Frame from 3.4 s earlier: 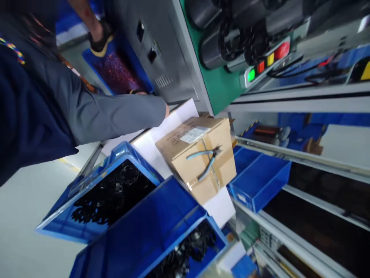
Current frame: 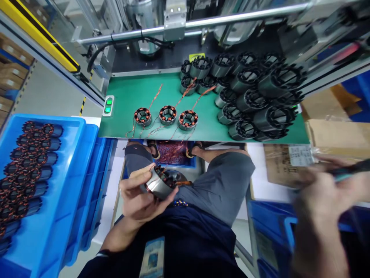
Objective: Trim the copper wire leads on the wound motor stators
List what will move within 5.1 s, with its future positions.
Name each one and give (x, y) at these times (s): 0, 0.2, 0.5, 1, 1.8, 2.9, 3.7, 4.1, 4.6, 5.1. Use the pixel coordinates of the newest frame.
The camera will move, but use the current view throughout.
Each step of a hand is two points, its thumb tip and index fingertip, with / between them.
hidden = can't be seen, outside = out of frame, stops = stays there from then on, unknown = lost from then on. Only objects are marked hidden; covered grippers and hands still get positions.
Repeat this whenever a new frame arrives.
blue-handled wire cutters: (346, 171) (215, 190) (210, 194) (206, 209) (213, 218) (201, 203) (204, 192) (205, 200) (200, 198) (200, 188)
copper-wound stator: (160, 183) (180, 185) (180, 191) (179, 196) (177, 190) (174, 183) (178, 183) (185, 189) (183, 190) (110, 142)
left hand: (174, 190)/(152, 202) (177, 192)/(174, 197) (194, 218)/(164, 169) (190, 219)/(194, 197) (189, 207)/(191, 190) (189, 197)/(181, 179) (193, 197)/(183, 180) (196, 199)/(189, 184) (199, 206)/(189, 182) (124, 149)/(114, 131)
right hand: (312, 157)/(310, 145) (201, 189)/(193, 180) (190, 199)/(189, 195) (190, 209)/(186, 203) (207, 207)/(186, 186) (196, 189)/(178, 178) (196, 183)/(181, 171) (197, 186)/(181, 173) (197, 186)/(180, 176) (192, 184)/(183, 177)

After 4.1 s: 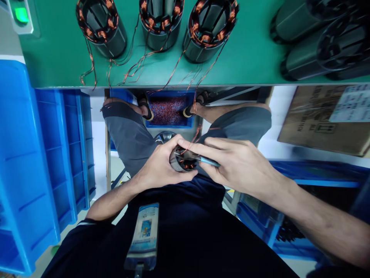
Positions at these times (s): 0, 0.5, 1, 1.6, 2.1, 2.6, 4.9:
blue-handled wire cutters: (199, 158) (195, 157) (198, 152) (189, 162) (227, 160) (239, 144) (169, 122)
copper-wound stator: (183, 159) (181, 161) (43, 96) outside outside stops
copper-wound stator: (102, 28) (102, 28) (102, 28) (102, 28) (133, 126) (165, 158) (147, 129)
left hand: (198, 173)/(190, 154) (201, 181)/(189, 152) (65, 108)/(14, 61) outside (152, 137)/(135, 96) (167, 177)/(155, 153) (155, 124)/(151, 126)
right hand: (201, 156)/(180, 140) (199, 155)/(177, 144) (192, 151)/(180, 143) (185, 163)/(174, 154) (192, 156)/(183, 148) (186, 151)/(183, 157) (159, 122)/(160, 127)

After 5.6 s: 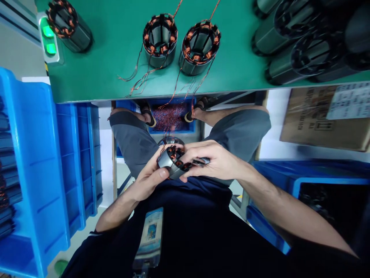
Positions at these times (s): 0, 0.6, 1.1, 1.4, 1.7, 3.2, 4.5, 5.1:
blue-handled wire cutters: (199, 161) (217, 144) (198, 164) (198, 168) (194, 154) (199, 160) (186, 158) (199, 162)
copper-wound stator: (172, 161) (168, 154) (164, 154) (166, 156) (166, 152) (177, 158) (165, 149) (68, 67)
left hand: (166, 171)/(179, 150) (175, 161)/(174, 141) (171, 165)/(169, 142) (176, 168)/(173, 143) (168, 157)/(169, 140) (180, 164)/(179, 143) (168, 157)/(158, 140) (99, 74)/(62, 26)
right hand: (182, 178)/(179, 168) (183, 153)/(184, 148) (198, 165)/(178, 149) (196, 169)/(176, 151) (188, 157)/(172, 144) (197, 159)/(178, 138) (169, 162)/(173, 164) (187, 161)/(183, 160)

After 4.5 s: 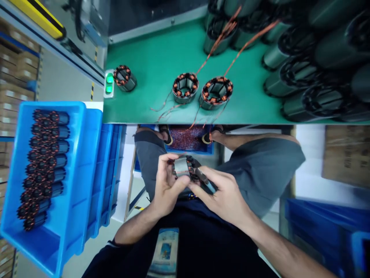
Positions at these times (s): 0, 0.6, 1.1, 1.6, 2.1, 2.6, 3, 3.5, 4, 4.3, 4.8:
blue-handled wire cutters: (203, 180) (217, 187) (221, 185) (265, 203) (274, 193) (248, 180) (234, 172) (220, 194) (221, 196) (219, 192) (197, 150)
copper-wound stator: (183, 168) (119, 101) (122, 100) stops
copper-wound stator: (185, 88) (185, 88) (181, 90) (206, 190) (200, 187) (197, 176) (193, 172) (185, 166) (187, 169) (187, 170) (180, 145)
left hand: (187, 176)/(178, 160) (140, 107)/(125, 81) (193, 97)/(177, 80) (213, 205)/(212, 179) (209, 201)/(208, 182) (193, 182)/(188, 179) (190, 178)/(184, 177) (188, 176)/(180, 174) (195, 184)/(185, 180) (194, 183)/(186, 180) (184, 143)/(182, 143)
right hand: (187, 181)/(191, 184) (205, 184)/(200, 182) (209, 184)/(198, 166) (222, 191)/(222, 178) (216, 186)/(218, 189) (205, 177)/(206, 184) (208, 174)/(207, 171) (219, 198)/(202, 178) (220, 199)/(203, 184) (211, 195)/(201, 185) (190, 145)/(191, 153)

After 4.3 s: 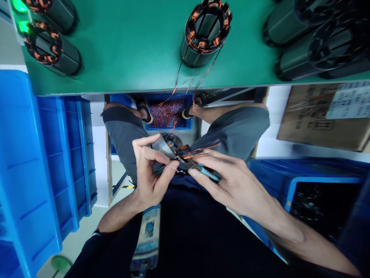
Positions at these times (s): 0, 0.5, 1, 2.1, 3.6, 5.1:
blue-handled wire cutters: (201, 168) (177, 126) (175, 122) (227, 138) (198, 160) (190, 156)
copper-wound stator: (166, 150) (159, 122) (161, 133) (167, 152) (172, 158) (173, 155)
left hand: (175, 163)/(166, 161) (163, 118)/(160, 119) (165, 135)/(161, 127) (171, 161)/(165, 138) (163, 153)/(166, 146) (166, 140)/(165, 148)
right hand: (192, 172)/(182, 164) (169, 120)/(171, 130) (164, 127)/(164, 131) (187, 150)/(186, 150) (196, 158)/(180, 140) (187, 152)/(172, 139)

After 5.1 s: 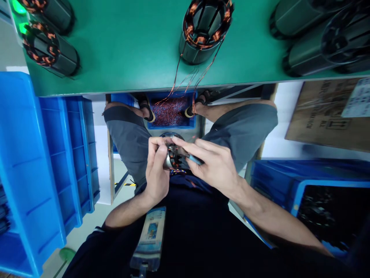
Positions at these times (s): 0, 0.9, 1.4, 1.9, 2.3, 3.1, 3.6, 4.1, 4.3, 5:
blue-handled wire cutters: (190, 157) (191, 162) (192, 143) (184, 152) (198, 155) (242, 137) (211, 160) (195, 171) stops
copper-wound stator: (172, 156) (166, 154) (146, 147) outside (95, 10) stops
copper-wound stator: (206, 29) (206, 29) (206, 29) (206, 29) (203, 30) (179, 152) (162, 145) (163, 149) stops
left hand: (165, 140)/(164, 148) (162, 153)/(164, 143) (145, 150)/(142, 132) (128, 28)/outside (246, 45)/(210, 23) (185, 175)/(176, 157) (161, 152)/(149, 155) (167, 165)/(160, 165) (166, 165)/(159, 166) (169, 166)/(161, 166)
right hand: (187, 152)/(172, 139) (188, 159)/(172, 142) (183, 142)/(173, 130) (179, 153)/(169, 144) (189, 154)/(181, 152) (196, 151)/(192, 156) (197, 163)/(189, 153) (190, 171)/(175, 159) (191, 171)/(176, 159) (187, 171)/(175, 164)

